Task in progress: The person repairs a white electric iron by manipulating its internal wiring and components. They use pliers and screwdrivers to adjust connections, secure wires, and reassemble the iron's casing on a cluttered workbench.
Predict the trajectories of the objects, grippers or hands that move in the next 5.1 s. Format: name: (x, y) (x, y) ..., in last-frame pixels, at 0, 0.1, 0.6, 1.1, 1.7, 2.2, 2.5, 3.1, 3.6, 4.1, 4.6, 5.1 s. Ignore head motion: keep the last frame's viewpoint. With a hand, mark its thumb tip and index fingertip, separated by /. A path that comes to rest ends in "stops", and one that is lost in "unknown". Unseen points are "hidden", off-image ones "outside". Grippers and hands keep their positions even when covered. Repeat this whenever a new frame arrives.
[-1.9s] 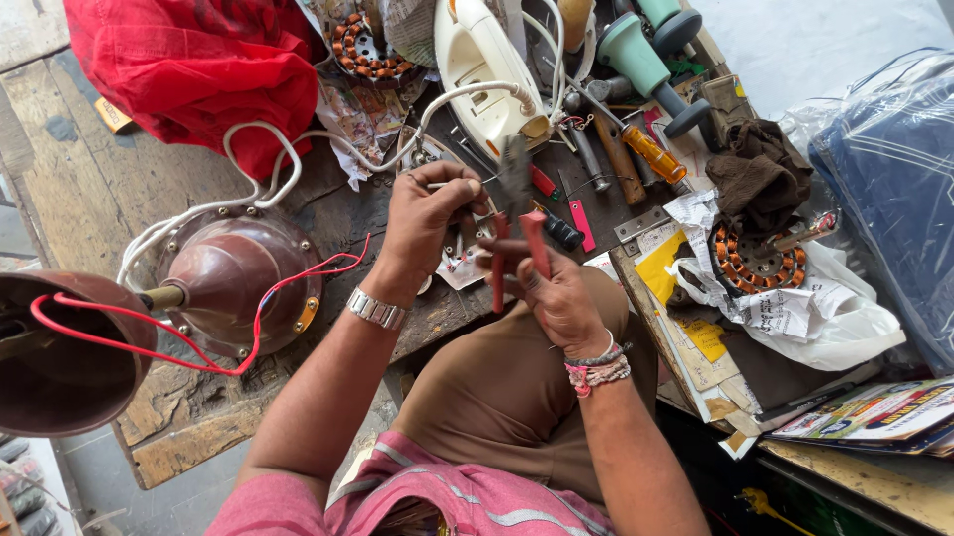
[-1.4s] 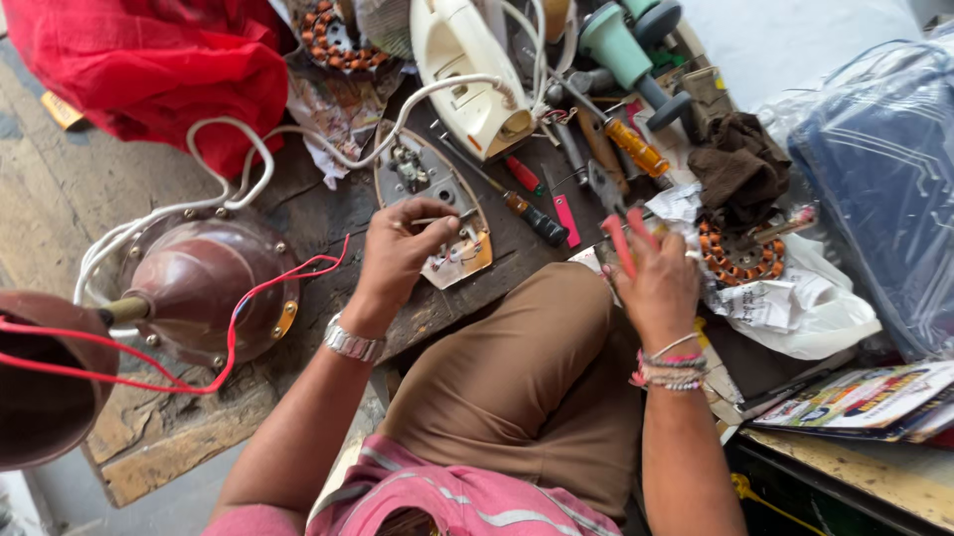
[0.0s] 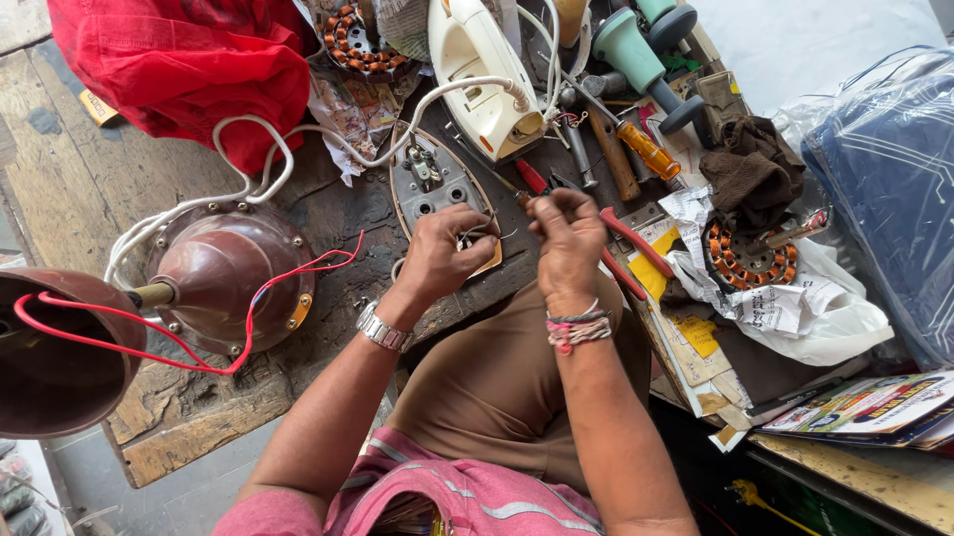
left hand: (489, 242)/(491, 232) (487, 237)/(489, 227) (472, 217)/(474, 221) (479, 221)/(481, 226) (492, 240)/(495, 228) (496, 246)/(504, 229) (500, 230)/(495, 222) (493, 232)/(491, 226) (485, 230)/(485, 241) (488, 224)/(487, 224) (494, 240)/(497, 229) (488, 242)/(487, 232)
right hand: (538, 202)/(550, 194) (557, 193)/(564, 189) (491, 222)/(498, 214) (510, 220)/(501, 219) (513, 226)/(509, 230) (517, 225)/(511, 229) (511, 227)/(509, 230) (515, 231)/(503, 240) (496, 241)/(500, 235) (514, 231)/(504, 235) (514, 232)/(508, 235) (503, 241)/(502, 239)

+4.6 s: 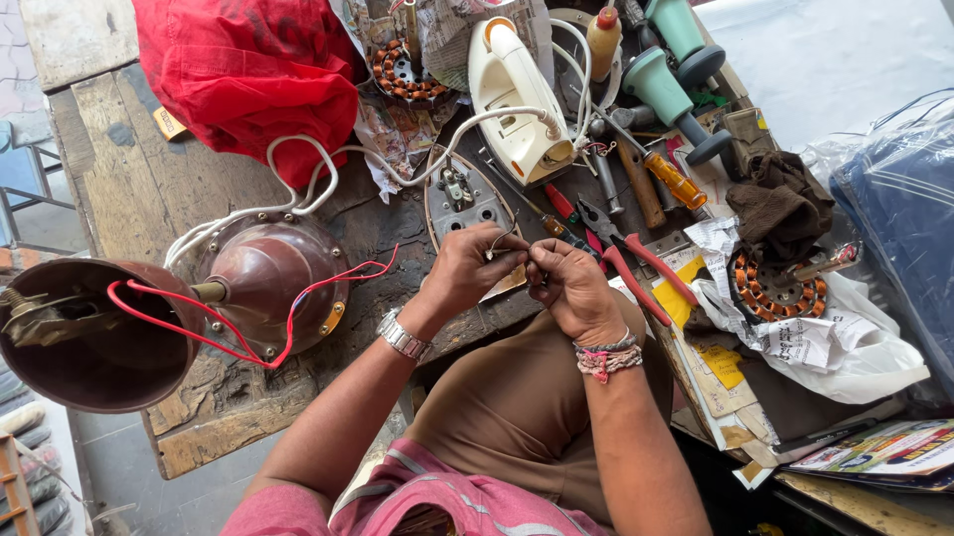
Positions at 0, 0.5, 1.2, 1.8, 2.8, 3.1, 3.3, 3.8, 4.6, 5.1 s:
thin white-sleeved wire: (507, 243) (506, 245) (496, 250) (477, 246) (493, 266) (477, 259) (478, 254) (474, 253) (500, 247) (505, 253)
left hand: (522, 257)/(525, 246) (517, 259)/(515, 249) (500, 251)/(502, 257) (493, 245)/(493, 250) (498, 262)/(495, 255) (490, 255)/(489, 252) (492, 251)/(492, 249) (489, 246)/(487, 244) (507, 244)/(506, 234) (517, 259)/(518, 248)
right hand: (541, 251)/(534, 253) (530, 259)/(529, 257) (509, 262)/(510, 240) (703, 245)/(827, 166) (520, 280)/(515, 262) (658, 257)/(643, 238) (630, 239)/(636, 225) (751, 250)/(758, 231) (524, 250)/(531, 238) (539, 253)/(530, 254)

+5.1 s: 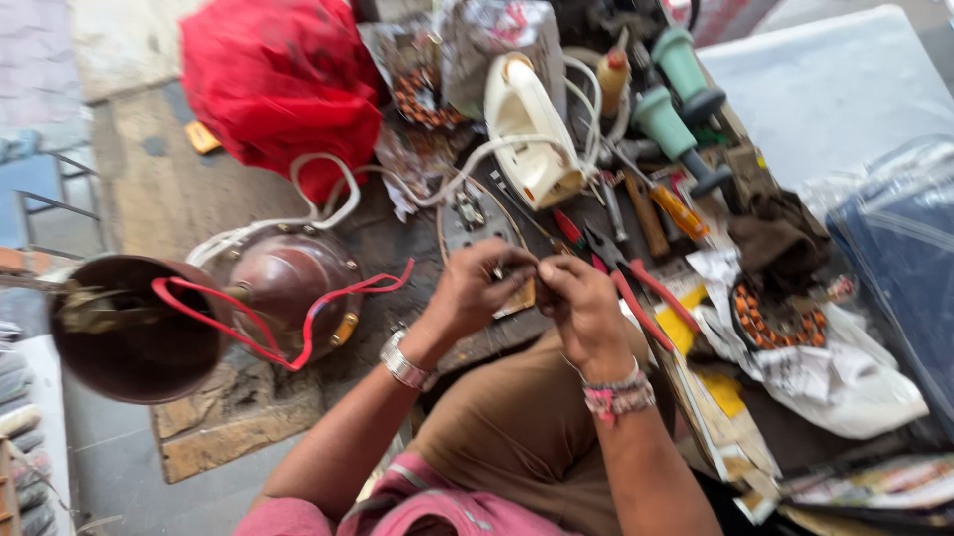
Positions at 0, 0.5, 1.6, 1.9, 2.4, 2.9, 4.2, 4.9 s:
left hand: (529, 273)/(530, 263) (535, 281)/(533, 273) (525, 287)/(518, 284) (527, 294)/(517, 286) (534, 289)/(531, 280) (543, 287)/(542, 276) (525, 274)/(527, 262) (527, 279)/(525, 279)
right hand: (550, 269)/(541, 271) (555, 275)/(548, 272) (534, 290)/(531, 290) (533, 301)/(541, 291) (546, 287)/(545, 285) (556, 280)/(550, 289) (543, 280)/(543, 266) (536, 288)/(543, 276)

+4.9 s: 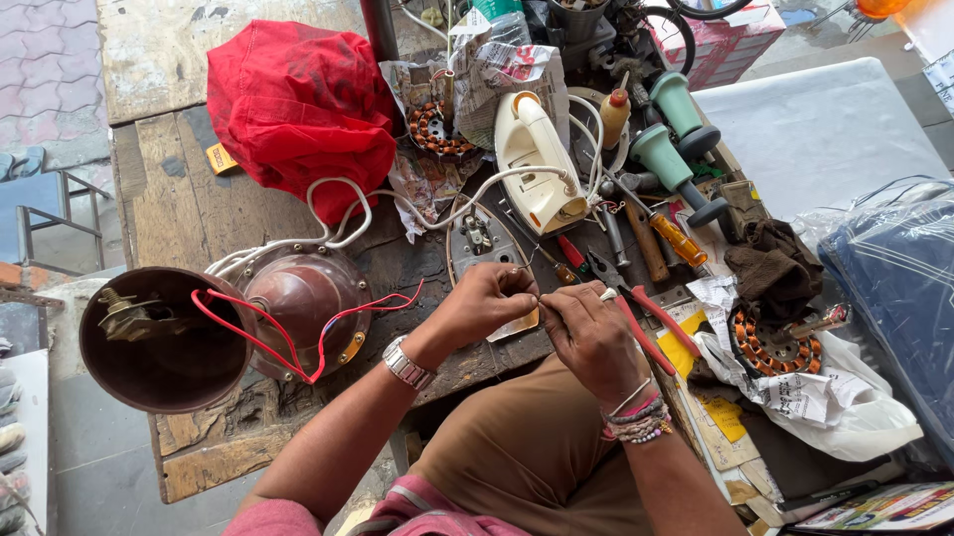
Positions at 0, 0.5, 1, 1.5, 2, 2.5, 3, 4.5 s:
thin white-sleeved wire: (529, 289) (535, 296) (528, 286) (528, 283) (527, 301) (521, 286) (516, 294) (484, 297)
left hand: (531, 301)/(529, 301) (533, 310)/(533, 295) (527, 288)/(524, 286) (534, 296)/(534, 291) (530, 305)/(544, 293) (525, 298)/(524, 285) (517, 310)/(516, 305) (481, 279)/(482, 288)
right hand: (541, 310)/(547, 298) (550, 293)/(550, 311) (542, 297)/(547, 284) (553, 296)/(546, 301) (561, 296)/(555, 303) (552, 289)/(545, 292) (528, 311)/(527, 312) (492, 332)/(498, 336)

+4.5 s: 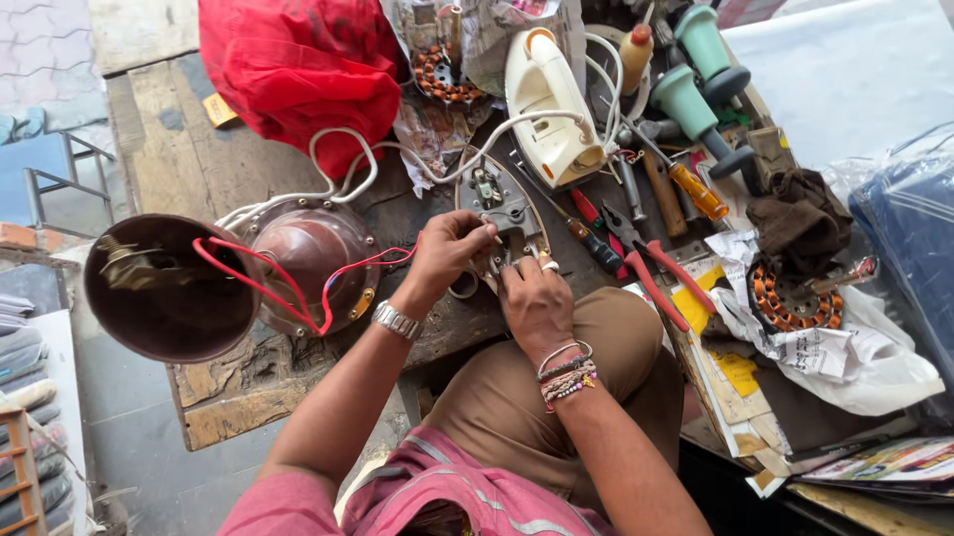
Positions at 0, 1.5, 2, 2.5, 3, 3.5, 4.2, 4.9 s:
grey metal iron soleplate: (502, 214) (519, 205) stops
thin white-sleeved wire: (496, 244) (519, 220) (519, 218) (517, 219) (516, 218) (517, 219) (529, 240) (535, 238)
left hand: (493, 226)/(494, 235) (520, 224)/(515, 227) (518, 223)/(516, 225) (517, 225)/(514, 228) (517, 225)/(513, 229) (517, 226)/(512, 229) (519, 224)/(520, 226) (532, 237)/(533, 236)
right hand: (505, 279)/(510, 283) (529, 265)/(544, 259) (530, 261)/(545, 256) (529, 262)/(542, 259) (528, 262)/(539, 258) (527, 267)/(536, 256) (545, 259)/(545, 250) (545, 258)/(548, 253)

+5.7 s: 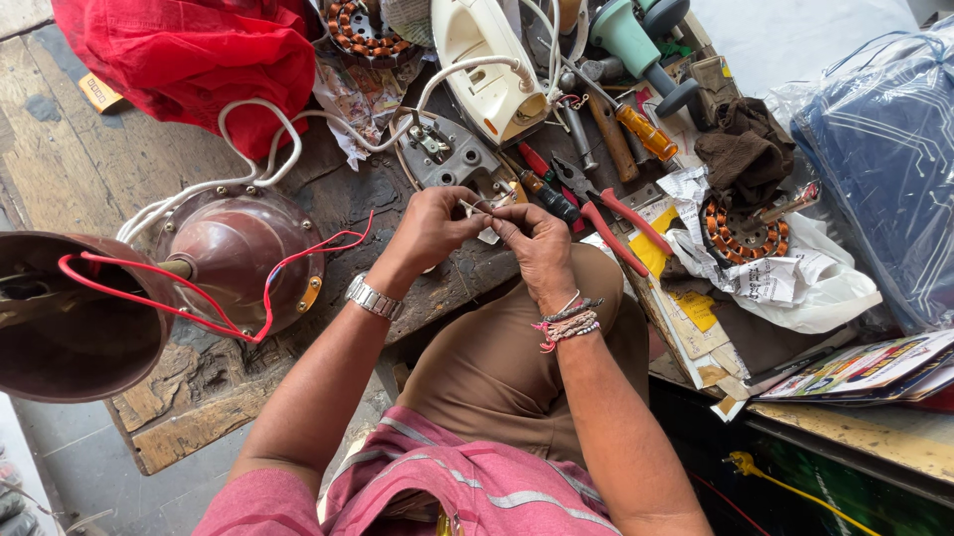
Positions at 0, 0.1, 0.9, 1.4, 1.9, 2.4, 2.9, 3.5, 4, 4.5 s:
orange-handled screwdriver: (632, 118) (632, 118) (632, 118) (632, 118) (632, 118) (632, 118) (632, 118) (633, 120) (682, 125) (552, 239)
right hand: (495, 222)/(493, 214) (493, 224)/(491, 213) (498, 225)/(502, 222) (496, 225)/(501, 221) (496, 226)/(500, 221) (495, 222)/(497, 222) (491, 220)/(498, 224) (655, 162)/(671, 132) (700, 154)/(725, 124) (550, 260)/(582, 227)

